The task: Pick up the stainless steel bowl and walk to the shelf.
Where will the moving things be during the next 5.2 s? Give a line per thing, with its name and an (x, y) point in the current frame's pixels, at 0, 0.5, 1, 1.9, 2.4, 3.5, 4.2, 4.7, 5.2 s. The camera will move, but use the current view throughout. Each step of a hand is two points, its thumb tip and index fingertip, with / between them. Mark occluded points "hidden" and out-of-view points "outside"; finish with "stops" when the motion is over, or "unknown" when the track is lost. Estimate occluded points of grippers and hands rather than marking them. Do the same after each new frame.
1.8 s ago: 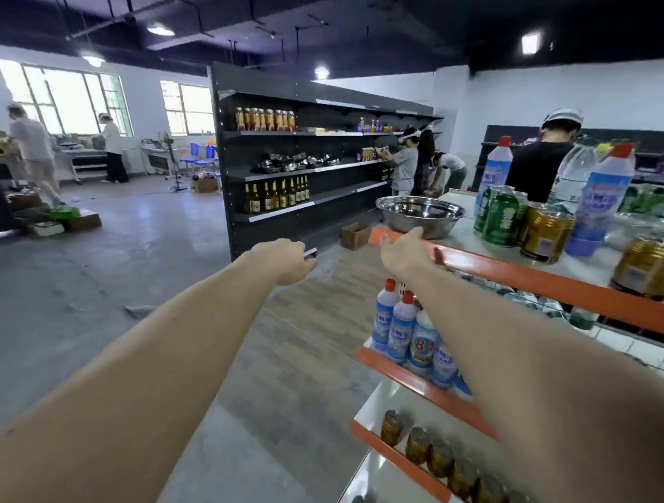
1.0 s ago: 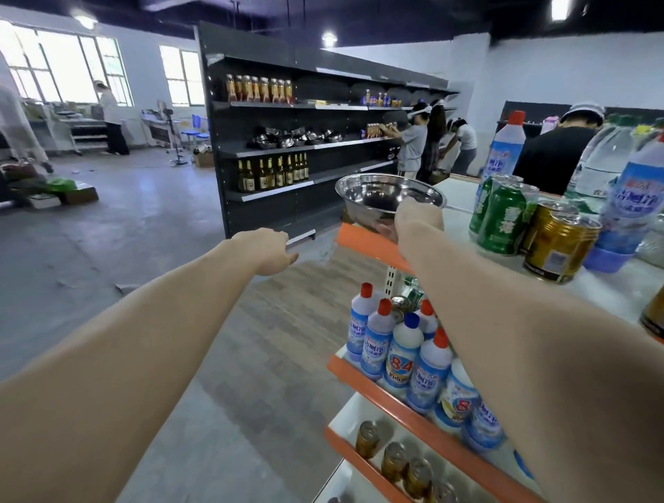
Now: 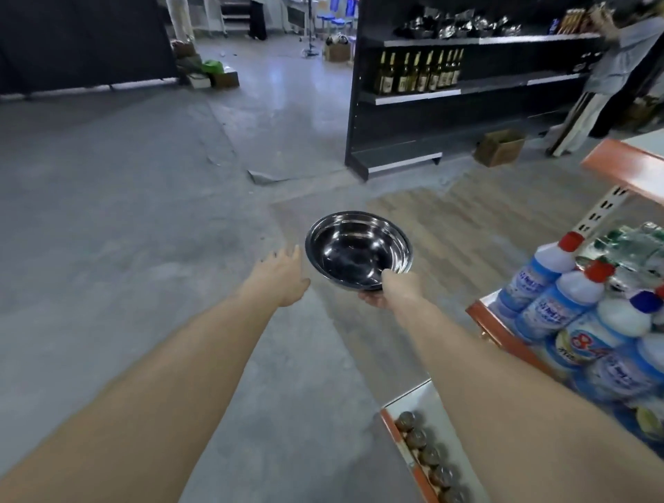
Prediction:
stainless steel bowl: (358, 250) (330, 277) (332, 241) (377, 148) (382, 112) (432, 74) (437, 53) (445, 42) (433, 22)
left hand: (307, 277)/(295, 243) (287, 298)/(278, 277) (286, 260)/(280, 250) (338, 161)/(332, 162) (352, 123)/(348, 123) (409, 84)/(405, 84) (418, 61)/(413, 62) (426, 52)/(421, 52) (415, 34)/(408, 32)
right hand: (384, 284)/(382, 273) (358, 308)/(353, 297) (354, 271)/(351, 264) (389, 169)/(388, 167) (393, 130)/(393, 131) (440, 89)/(438, 90) (443, 66)/(441, 69) (452, 53)/(450, 56) (440, 31)/(438, 35)

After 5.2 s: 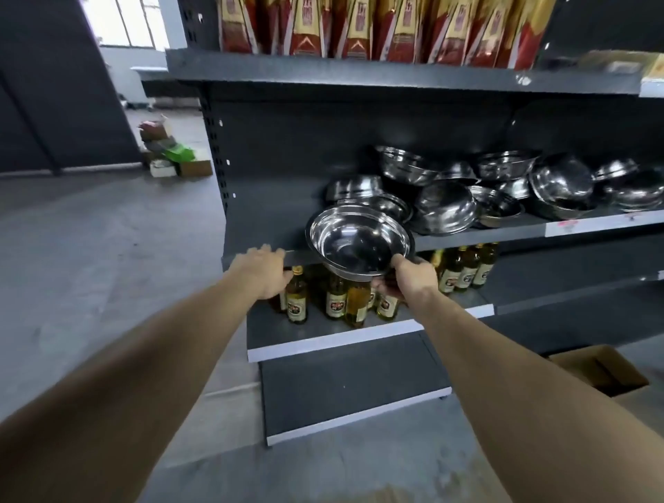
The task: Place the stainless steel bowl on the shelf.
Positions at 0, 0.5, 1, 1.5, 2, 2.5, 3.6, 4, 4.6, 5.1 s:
stainless steel bowl: (359, 242) (287, 203) (277, 200) (290, 204) (305, 200) stops
stainless steel bowl with green sticker: (409, 166) (409, 166) (409, 166) (409, 166) (409, 166) (409, 166) (410, 161) (400, 157) (336, 174) (287, 203)
left hand: (292, 270)/(279, 252) (240, 242)/(227, 229) (241, 234)/(227, 226) (257, 228)/(242, 222) (311, 207)/(294, 196) (379, 203)/(362, 191) (354, 199)/(342, 186) (343, 195)/(328, 185) (298, 199)/(278, 190) (248, 208)/(229, 202)
right hand: (392, 263)/(390, 266) (324, 222)/(322, 227) (307, 218)/(302, 225) (309, 231)/(300, 234) (361, 191)/(357, 202) (430, 184)/(422, 196) (422, 171)/(415, 178) (434, 165)/(423, 178) (371, 170)/(370, 182) (319, 196)/(319, 210)

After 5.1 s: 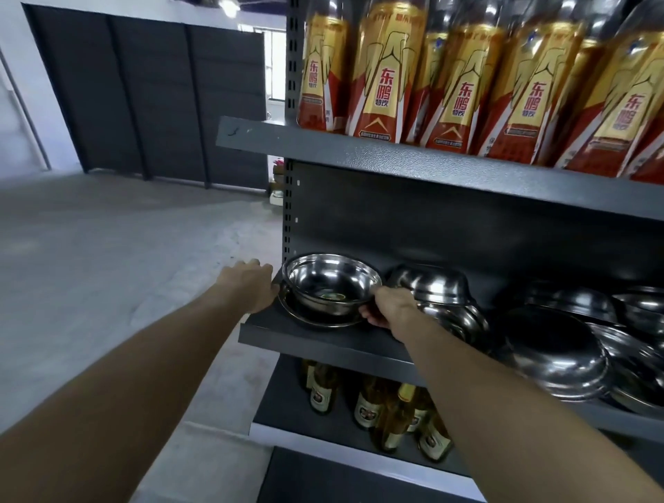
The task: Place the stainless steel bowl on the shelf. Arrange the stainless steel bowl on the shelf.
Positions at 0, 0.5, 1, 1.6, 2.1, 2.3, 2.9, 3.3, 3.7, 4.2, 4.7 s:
stainless steel bowl with green sticker: (331, 284) (328, 293) stops
stainless steel bowl: (431, 284) (431, 284) (431, 284) (431, 284) (430, 282) (432, 281) (442, 263) (434, 268) (434, 298) (439, 295) (431, 283)
left hand: (279, 282)/(267, 269) (290, 281)/(285, 275) (350, 278)/(344, 268) (410, 285)/(397, 276) (427, 278)/(395, 268) (432, 278)/(399, 270) (418, 257)/(397, 254) (382, 234)/(383, 250) (398, 268)/(376, 263) (403, 258)/(382, 255) (355, 270)/(339, 254)
right hand: (370, 287)/(364, 304) (360, 294)/(366, 301) (409, 286)/(406, 297) (448, 284)/(475, 286) (438, 282)/(454, 281) (440, 283)/(456, 282) (443, 294)/(490, 262) (494, 292)/(499, 277) (482, 306)/(503, 294) (495, 302)/(501, 297) (481, 293)/(485, 291)

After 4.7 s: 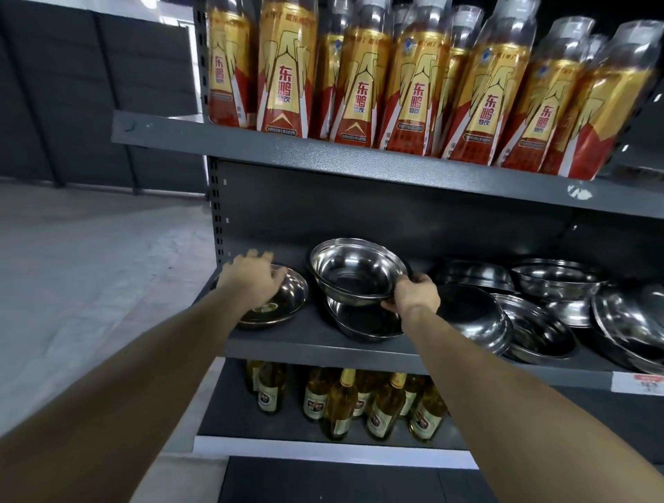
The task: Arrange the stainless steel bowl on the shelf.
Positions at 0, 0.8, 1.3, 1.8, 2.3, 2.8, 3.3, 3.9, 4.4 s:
stainless steel bowl: (358, 271) (267, 284) (263, 292) (253, 293) stops
stainless steel bowl: (473, 318) (473, 318) (473, 318) (473, 318) (473, 318) (463, 320) (462, 322) (479, 332) (480, 311)
left hand: (283, 264)/(268, 251) (197, 282)/(185, 272) (209, 280)/(199, 273) (285, 286)/(279, 276) (408, 309)/(398, 294) (475, 318)/(442, 306) (474, 314)/(424, 315) (481, 314)/(452, 325) (457, 291)/(436, 294)
right hand: (400, 276)/(405, 274) (304, 285)/(302, 279) (302, 294)/(310, 286) (355, 296)/(368, 288) (473, 322)/(481, 323) (494, 301)/(509, 306) (490, 305)/(502, 304) (510, 310)/(524, 320) (515, 302)/(539, 299)

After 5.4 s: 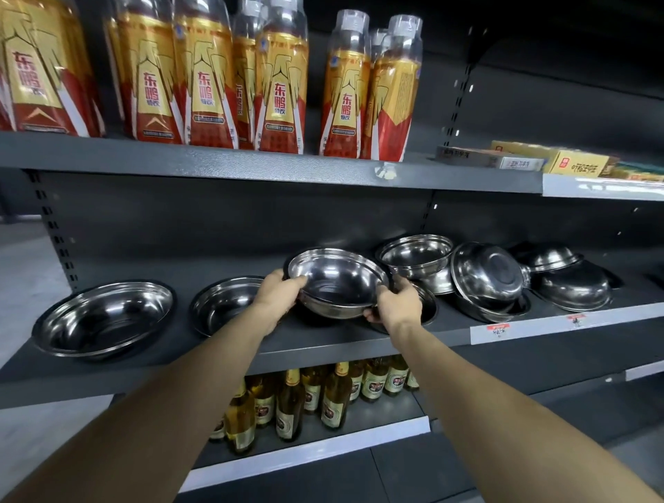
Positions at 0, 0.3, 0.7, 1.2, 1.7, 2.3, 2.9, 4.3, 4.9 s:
stainless steel bowl: (337, 282) (348, 279) (306, 273) (246, 302) (245, 308) (240, 314) stops
stainless steel bowl: (415, 255) (415, 255) (415, 255) (415, 255) (415, 255) (415, 255) (415, 255) (418, 246) (316, 249)
left hand: (304, 279)/(302, 276) (286, 263)/(267, 252) (213, 270)/(196, 266) (167, 281)/(151, 282) (199, 279)/(187, 279) (294, 283)/(285, 279) (339, 275)/(316, 273) (376, 261)/(362, 245) (273, 247)/(255, 235)
right hand: (381, 288)/(396, 277) (389, 288)/(401, 275) (342, 286)/(351, 269) (279, 308)/(287, 294) (283, 309)/(293, 307) (357, 303)/(361, 302) (386, 256)/(384, 271) (441, 254)/(446, 252) (349, 258)/(352, 257)

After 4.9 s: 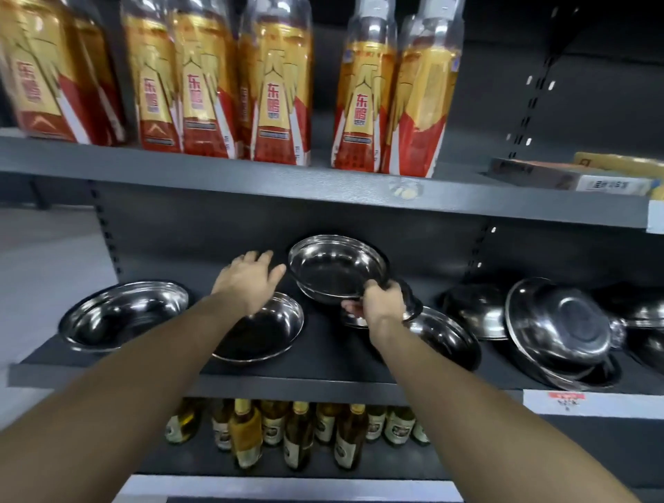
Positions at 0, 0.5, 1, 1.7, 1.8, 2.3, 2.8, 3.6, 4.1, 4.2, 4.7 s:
stainless steel bowl: (337, 269) (264, 310) (257, 323) (247, 324) stops
stainless steel bowl: (399, 306) (399, 306) (399, 306) (399, 306) (399, 306) (373, 302) (366, 302) (364, 270) (368, 306) (366, 312) (400, 298)
left hand: (281, 264)/(268, 249) (221, 289)/(206, 274) (221, 304)/(210, 286) (291, 318)/(286, 301) (304, 317)/(298, 299) (354, 305)/(340, 301) (366, 290)/(345, 298) (346, 260)/(337, 269) (338, 315)/(337, 306) (337, 320)/(337, 311) (342, 301)/(322, 290)
right hand: (369, 284)/(376, 282) (297, 321)/(301, 311) (286, 326)/(291, 329) (349, 330)/(355, 326) (362, 325)/(368, 320) (401, 300)/(412, 299) (393, 293)/(402, 291) (402, 314)/(422, 275) (423, 313)/(436, 303) (420, 326)/(442, 309) (465, 317)/(477, 300)

